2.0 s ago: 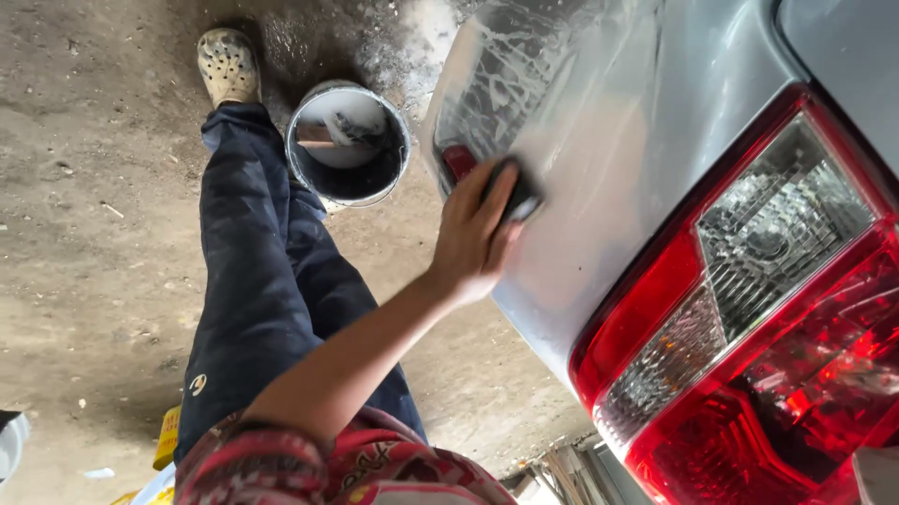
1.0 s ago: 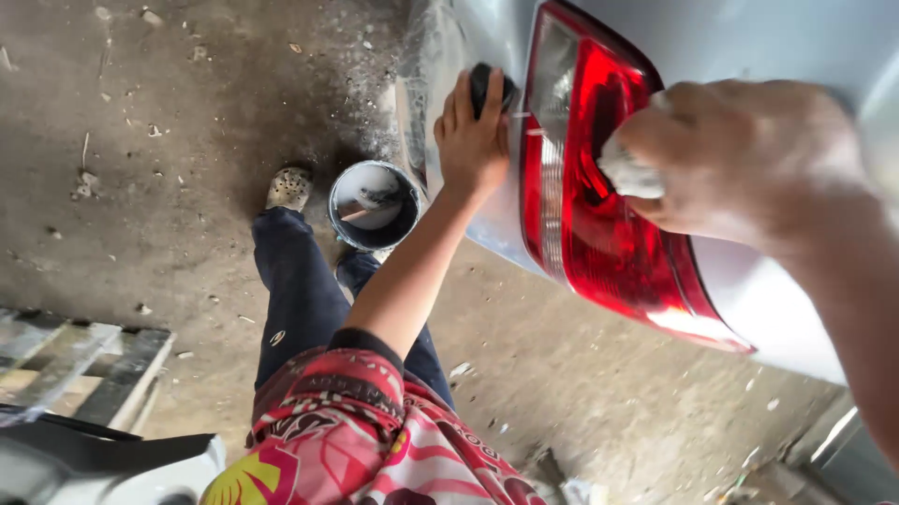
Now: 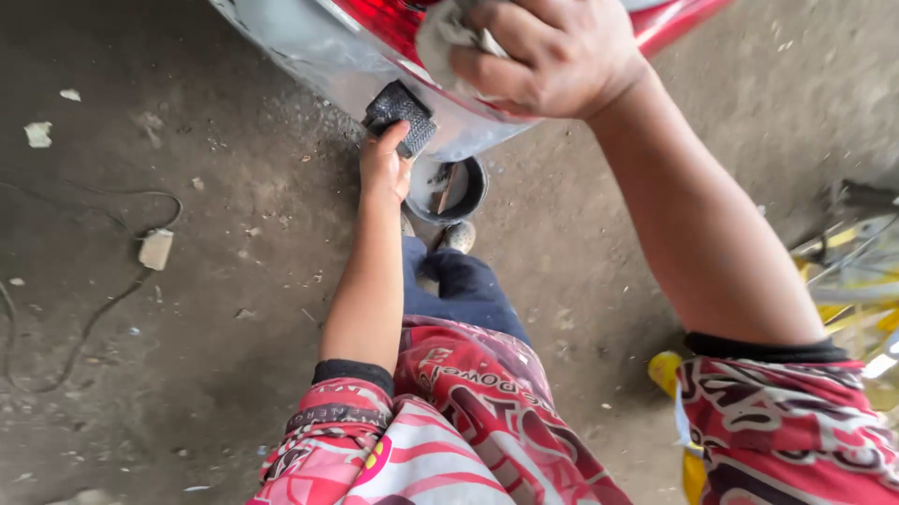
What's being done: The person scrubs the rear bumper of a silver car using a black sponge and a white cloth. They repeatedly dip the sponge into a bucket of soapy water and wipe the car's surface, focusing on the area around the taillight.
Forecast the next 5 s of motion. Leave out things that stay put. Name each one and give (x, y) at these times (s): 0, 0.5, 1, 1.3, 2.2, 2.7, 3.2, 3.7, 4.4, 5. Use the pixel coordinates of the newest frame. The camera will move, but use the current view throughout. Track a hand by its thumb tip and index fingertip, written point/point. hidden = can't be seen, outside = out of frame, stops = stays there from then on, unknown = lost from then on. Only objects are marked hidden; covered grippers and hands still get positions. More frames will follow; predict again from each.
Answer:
black sanding sponge block: (400, 118) (372, 163) (394, 171) (415, 187) (404, 178) (417, 118) (375, 86) (389, 94) (409, 105) (389, 85)
white cloth: (457, 45) (411, 104) (386, 137) (396, 160) (357, 82) (348, 78) (309, 61) (375, 107) (270, 36) (269, 36)
left hand: (406, 129)/(401, 116) (351, 162)/(374, 142) (380, 195)/(374, 155) (367, 208)/(385, 179) (344, 129)/(355, 93) (332, 87)/(357, 79) (306, 81)/(314, 51) (368, 98)/(369, 99) (264, 41)/(278, 39) (256, 43)/(275, 41)
right hand: (487, 75)/(468, 69) (406, 155)/(408, 132) (347, 174)/(415, 162) (385, 196)/(434, 173) (419, 171)/(426, 157) (397, 102)/(429, 110) (367, 89)/(396, 84) (366, 93)/(392, 110) (389, 95)/(414, 95) (374, 85)/(403, 82)

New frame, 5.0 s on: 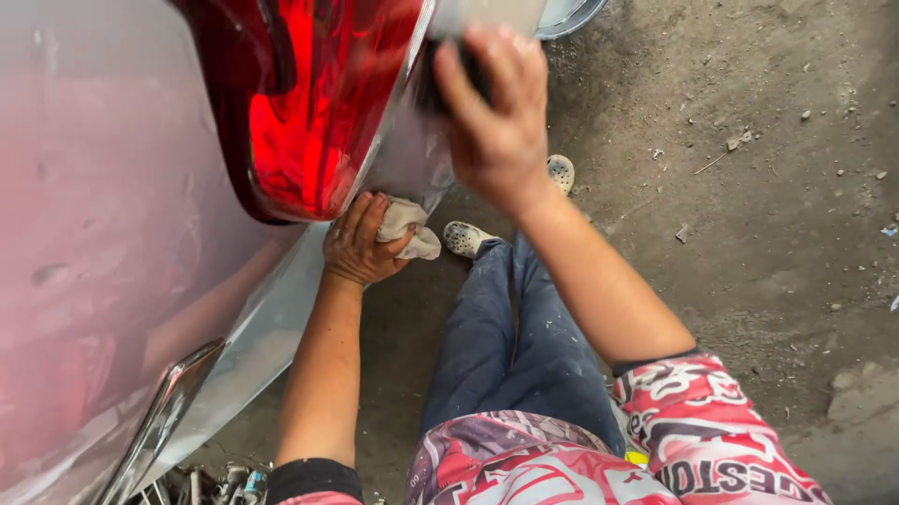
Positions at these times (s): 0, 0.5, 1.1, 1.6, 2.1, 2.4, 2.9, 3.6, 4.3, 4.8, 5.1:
black sanding sponge block: (452, 77) (454, 67) (455, 53) (433, 98) (433, 129) (431, 134) (445, 135) (550, 26) outside outside outside
white cloth: (407, 229) (405, 227) (407, 228) (405, 223) (404, 220) (405, 224) (404, 224) (457, 184) (548, 7) (543, 14) (536, 19)
left hand: (416, 239)/(411, 225) (417, 238)/(411, 223) (416, 239)/(409, 224) (412, 238)/(411, 221) (411, 235)/(409, 215) (412, 239)/(411, 222) (416, 235)/(409, 219) (465, 174)/(460, 179) (552, 32)/(558, 29) (556, 50)/(561, 41) (549, 45)/(554, 33)

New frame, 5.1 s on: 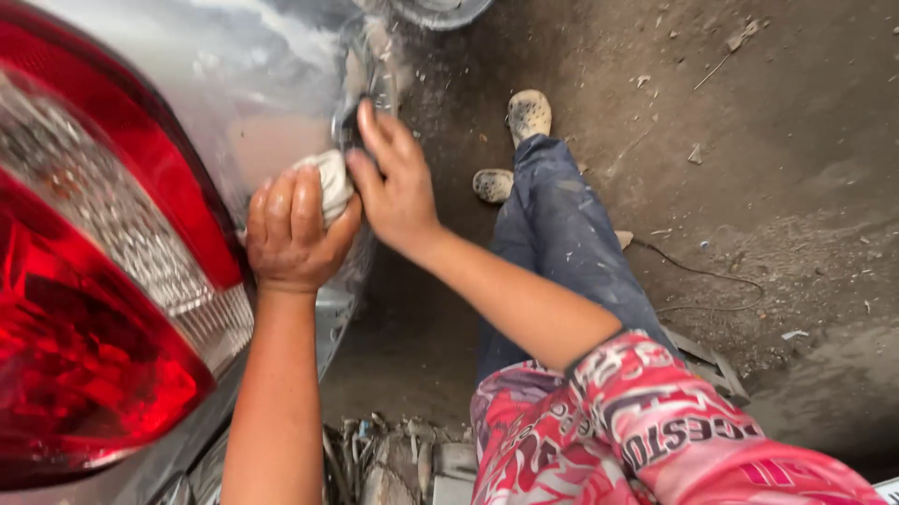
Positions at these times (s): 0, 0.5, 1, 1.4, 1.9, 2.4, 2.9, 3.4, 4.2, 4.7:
black sanding sponge block: (354, 126) (364, 148) (373, 169) (384, 154) (392, 70) (398, 69) (399, 76) (398, 71) (399, 109) (394, 125)
white cloth: (326, 185) (331, 215) (333, 228) (332, 216) (342, 215) stops
left hand: (352, 192)/(345, 191) (352, 226)/(352, 225) (354, 220)/(350, 219) (353, 214)/(359, 216) stops
right hand: (354, 128)/(365, 78) (354, 64)/(364, 32) (375, 175)/(385, 131) (384, 162)/(394, 120) (382, 79)/(418, 38) (383, 83)/(411, 33) (390, 80)/(407, 41) (390, 72)/(415, 47) (393, 122)/(410, 73) (390, 145)/(418, 96)

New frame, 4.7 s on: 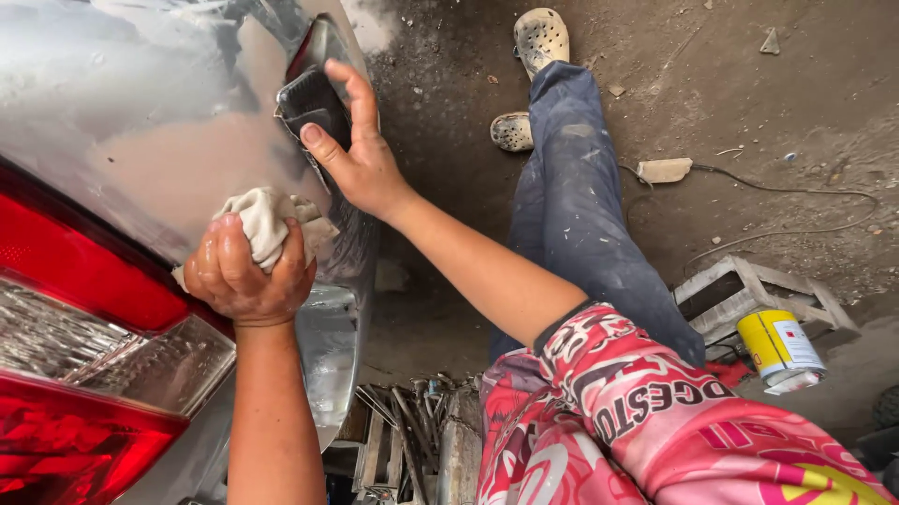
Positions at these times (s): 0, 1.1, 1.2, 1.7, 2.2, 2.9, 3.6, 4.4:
black sanding sponge block: (313, 108) (284, 16) (274, 53) (263, 29) (275, 34) (283, 77) (255, 65) outside
white cloth: (270, 224) (266, 222) (266, 230) (265, 231) (266, 222) (217, 173) (247, 209) (246, 206)
left hand: (287, 223)/(291, 218) (289, 228)/(294, 223) (285, 225)/(293, 220) (287, 221)/(285, 221) (294, 211)/(276, 209) (231, 170)/(226, 160) (296, 224)/(289, 208) (290, 201)/(286, 198)
right hand: (311, 134)/(338, 64) (276, 55)/(282, 2) (273, 68)/(278, 24) (264, 69)/(269, 25) (260, 45)/(262, 12) (256, 55)/(273, 24) (264, 91)/(251, 12) (262, 15)/outside

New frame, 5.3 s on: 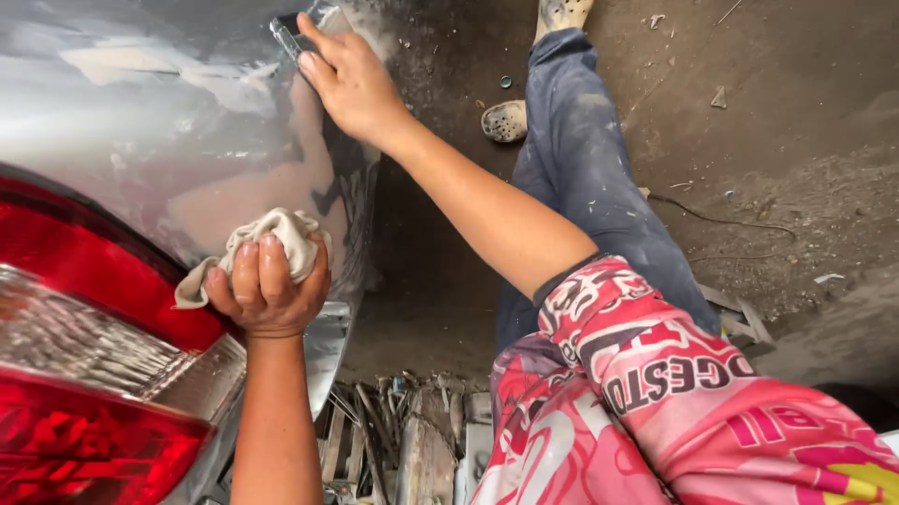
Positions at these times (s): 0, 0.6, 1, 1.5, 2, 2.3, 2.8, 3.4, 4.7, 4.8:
black sanding sponge block: (295, 39) (298, 116) (295, 73) (322, 125) (315, 97) (301, 123) (296, 73) (294, 127) (300, 113) (294, 107)
right hand: (311, 83)/(305, 35) (308, 146)/(306, 86) (308, 112)/(309, 59) (328, 142)/(329, 87) (318, 125)/(321, 77) (310, 156)/(310, 100) (312, 138)/(317, 91) (300, 161)/(299, 103) (308, 138)/(309, 85) (302, 133)/(302, 76)

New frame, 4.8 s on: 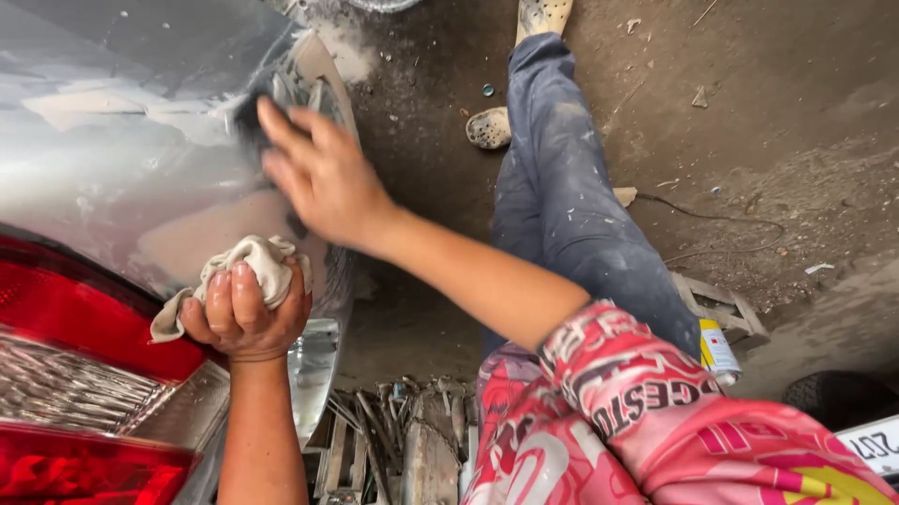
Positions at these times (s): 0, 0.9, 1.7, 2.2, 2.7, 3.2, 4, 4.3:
black sanding sponge block: (256, 126) (255, 114) (279, 142) (266, 72) (255, 139) (278, 90) (407, 89) outside
white cloth: (249, 268) (242, 270) (243, 265) (250, 267) (242, 259) (246, 265) (243, 262) (356, 9)
left hand: (289, 263)/(284, 262) (289, 264)/(285, 259) (288, 263)/(286, 261) (287, 263)/(288, 260) (290, 263)/(287, 258) (287, 261)/(286, 256) (295, 259)/(287, 247) (378, 39)/(367, 12)
right hand: (266, 153)/(262, 96) (274, 144)/(265, 88) (293, 162)/(281, 108) (276, 109)/(268, 57) (271, 169)/(264, 110) (279, 124)/(284, 76) (421, 63)/(398, 75) outside

